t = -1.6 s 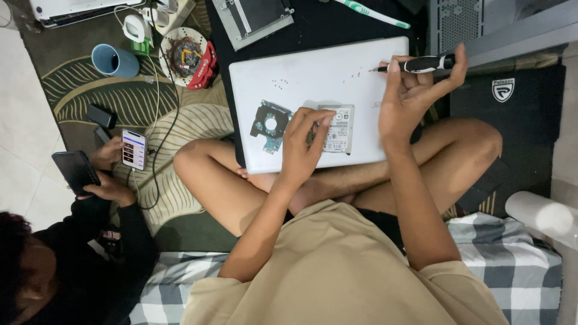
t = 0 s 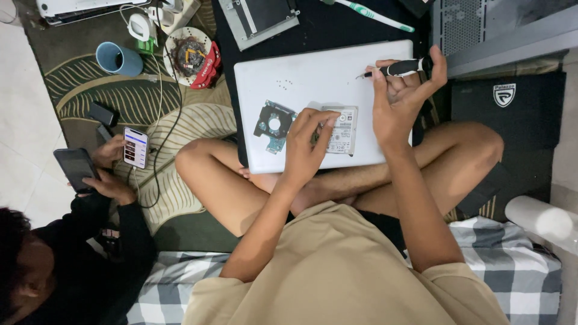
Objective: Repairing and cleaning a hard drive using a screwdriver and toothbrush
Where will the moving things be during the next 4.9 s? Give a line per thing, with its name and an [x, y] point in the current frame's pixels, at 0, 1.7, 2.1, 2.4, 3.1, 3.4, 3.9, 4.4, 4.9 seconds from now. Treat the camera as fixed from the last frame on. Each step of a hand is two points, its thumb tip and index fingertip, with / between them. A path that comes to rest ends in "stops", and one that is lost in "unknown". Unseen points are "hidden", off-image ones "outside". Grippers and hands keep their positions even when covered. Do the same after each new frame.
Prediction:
black and white screwdriver: [400, 69] [359, 88] [356, 110] [355, 113] [356, 112] [377, 96] [385, 87] [390, 76] [388, 72]
silver hard drive: [339, 130] [333, 121] [333, 121] [332, 124] [329, 122] [330, 120] [336, 120] stops
right hand: [377, 76]/[432, 50] [354, 91]/[352, 81] [348, 116]/[344, 104] [345, 116]/[340, 107] [345, 117]/[340, 106] [356, 102]/[362, 90] [397, 78]/[392, 60] [395, 72]/[423, 46] [385, 70]/[425, 45]

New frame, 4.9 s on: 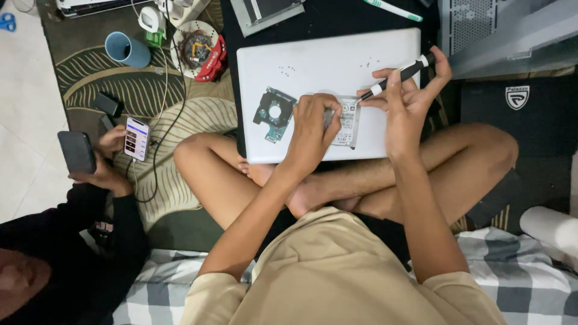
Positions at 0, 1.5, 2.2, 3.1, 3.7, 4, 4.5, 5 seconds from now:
black and white screwdriver: [396, 79] [394, 81] [400, 83] [388, 91] [369, 106] [366, 106] [373, 105] [392, 96]
left hand: [341, 117]/[337, 108] [341, 112]/[338, 108] [344, 112]/[336, 94] [343, 112]/[335, 96] [345, 109]/[341, 94] [346, 111]/[343, 90] [342, 113]/[337, 90] [342, 115]/[340, 105]
right hand: [392, 77]/[432, 53] [385, 80]/[431, 61] [378, 93]/[435, 64] [368, 101]/[420, 72] [355, 111]/[387, 95] [353, 110]/[377, 96] [362, 111]/[396, 98] [378, 104]/[431, 84]

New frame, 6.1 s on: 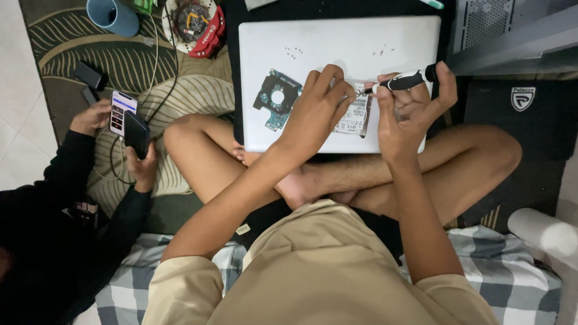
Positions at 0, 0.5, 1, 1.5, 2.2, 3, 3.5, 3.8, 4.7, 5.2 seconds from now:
black and white screwdriver: [402, 82] [412, 76] [423, 77] [427, 76] [419, 74] [395, 78] [395, 81] [394, 84] [408, 79] [409, 78]
silver hard drive: [353, 109] [351, 107] [352, 107] [352, 98] [353, 98] [351, 108] stops
left hand: [349, 98]/[347, 96] [356, 93]/[353, 87] [362, 95]/[353, 72] [363, 91]/[357, 70] [361, 88]/[362, 81] [355, 96]/[359, 74] [354, 95]/[356, 72] [349, 94]/[354, 70] [355, 94]/[357, 83] [354, 90]/[353, 88]
right hand: [386, 87]/[450, 67] [391, 85]/[455, 64] [402, 81]/[472, 72] [402, 81]/[476, 66] [394, 83]/[463, 62] [373, 87]/[423, 65] [376, 89]/[420, 70] [375, 91]/[420, 73] [384, 86]/[444, 68] [387, 86]/[448, 67]

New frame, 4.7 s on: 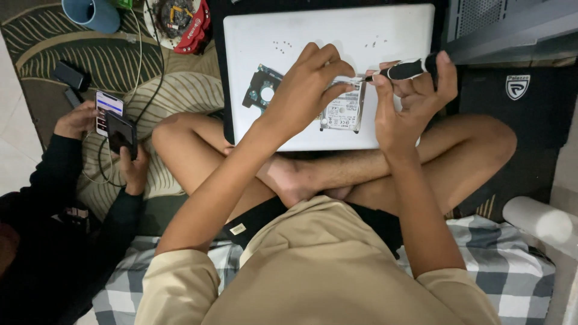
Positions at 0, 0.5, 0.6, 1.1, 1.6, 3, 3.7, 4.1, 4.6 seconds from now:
black and white screwdriver: [402, 70] [403, 70] [406, 71] [400, 131] [389, 148] [379, 111] [404, 140] [404, 150] [402, 156]
silver hard drive: [343, 104] [342, 103] [344, 104] [344, 103] [344, 103] [342, 111] [360, 144] [359, 153] [356, 153]
left hand: [348, 88]/[350, 76] [347, 83]/[346, 82] [346, 77]/[344, 75] [343, 136]/[330, 114] [350, 149]/[327, 135] [344, 113]/[340, 82] [353, 154]/[349, 118] [355, 164]/[347, 130] [351, 165]/[338, 135]
right hand: [378, 79]/[438, 59] [380, 79]/[442, 57] [382, 79]/[445, 56] [372, 130]/[389, 99] [355, 154]/[358, 147] [350, 100]/[354, 95] [364, 143]/[368, 127] [364, 152]/[367, 133] [367, 156]/[367, 136]

